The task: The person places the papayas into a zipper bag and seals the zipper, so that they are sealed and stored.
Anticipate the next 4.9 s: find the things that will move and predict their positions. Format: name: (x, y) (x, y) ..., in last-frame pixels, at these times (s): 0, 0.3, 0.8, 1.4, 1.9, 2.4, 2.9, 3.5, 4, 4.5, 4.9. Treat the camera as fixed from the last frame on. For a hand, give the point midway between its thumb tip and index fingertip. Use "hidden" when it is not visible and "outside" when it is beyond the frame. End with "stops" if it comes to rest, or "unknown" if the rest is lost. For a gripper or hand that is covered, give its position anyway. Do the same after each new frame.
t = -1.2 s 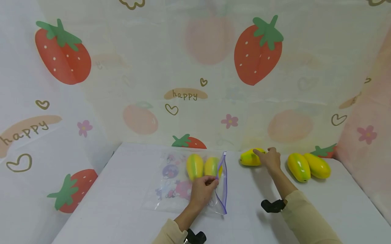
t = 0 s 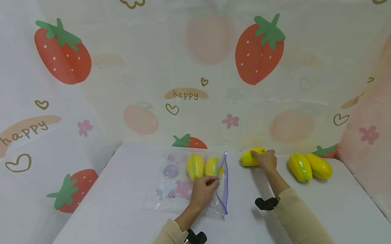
yellow papaya: (254, 157) (253, 157) (253, 157) (253, 157) (253, 156) (253, 157) (253, 156) (250, 159) (246, 165) (240, 169) (233, 172)
right hand: (254, 150) (253, 150) (252, 150) (253, 150) (252, 150) (253, 150) (251, 147) (248, 149) (243, 154) (237, 158) (229, 161)

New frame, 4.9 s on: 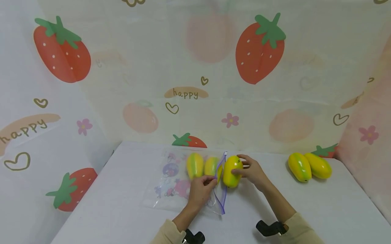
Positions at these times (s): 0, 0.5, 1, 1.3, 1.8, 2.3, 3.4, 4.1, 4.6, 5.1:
yellow papaya: (233, 171) (229, 173) (226, 174) (224, 174) (219, 173) (216, 172) stops
yellow papaya: (195, 167) (195, 167) (190, 166) (188, 165) (184, 165) (181, 165) stops
yellow papaya: (213, 170) (213, 170) (207, 171) (205, 171) (201, 170) (198, 169) stops
right hand: (229, 160) (226, 161) (221, 162) (221, 163) (219, 164) (218, 164) (227, 159) (243, 155) (255, 153) (266, 151)

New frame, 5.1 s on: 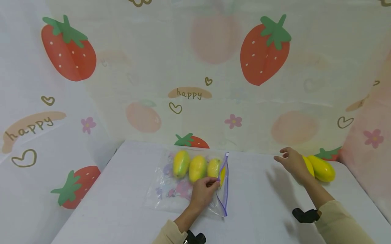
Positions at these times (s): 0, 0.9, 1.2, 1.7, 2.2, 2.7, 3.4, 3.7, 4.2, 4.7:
yellow papaya: (305, 169) (302, 169) (302, 169) (302, 169) (302, 169) (301, 169) (288, 176) (282, 179) (269, 183) (255, 187)
right hand: (269, 153) (286, 158) (288, 160) (289, 160) (290, 161) (291, 163) (280, 168) (275, 170) (261, 174) (248, 178)

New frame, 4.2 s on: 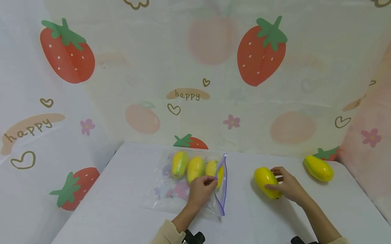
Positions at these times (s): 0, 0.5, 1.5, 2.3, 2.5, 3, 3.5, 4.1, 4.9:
yellow papaya: (268, 183) (254, 188) (232, 197) (223, 193) (220, 192) (211, 193) (203, 192) stops
right hand: (260, 174) (246, 179) (224, 187) (222, 186) (221, 187) (215, 186) (213, 186) (216, 184) (238, 168)

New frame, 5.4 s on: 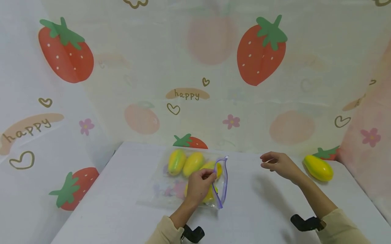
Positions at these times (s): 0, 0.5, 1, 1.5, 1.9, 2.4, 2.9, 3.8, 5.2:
yellow papaya: (318, 168) (318, 168) (318, 168) (318, 168) (318, 168) (317, 168) (318, 168) (317, 168) (301, 169)
right hand: (253, 159) (268, 155) (280, 152) (287, 152) (295, 153) (305, 156) (312, 161) (311, 164) (296, 163)

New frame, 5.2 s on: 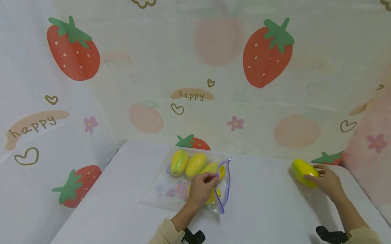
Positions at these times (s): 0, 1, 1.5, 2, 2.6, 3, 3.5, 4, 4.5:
yellow papaya: (204, 194) (204, 194) (204, 194) (204, 194) (204, 194) (204, 194) (204, 194) (197, 192) (188, 190)
yellow papaya: (306, 174) (285, 177) (275, 181) (268, 182) (256, 188) (247, 190) (238, 195) (230, 195) (221, 194)
right hand: (300, 167) (280, 170) (270, 174) (263, 175) (252, 180) (244, 183) (236, 188) (228, 188) (221, 187)

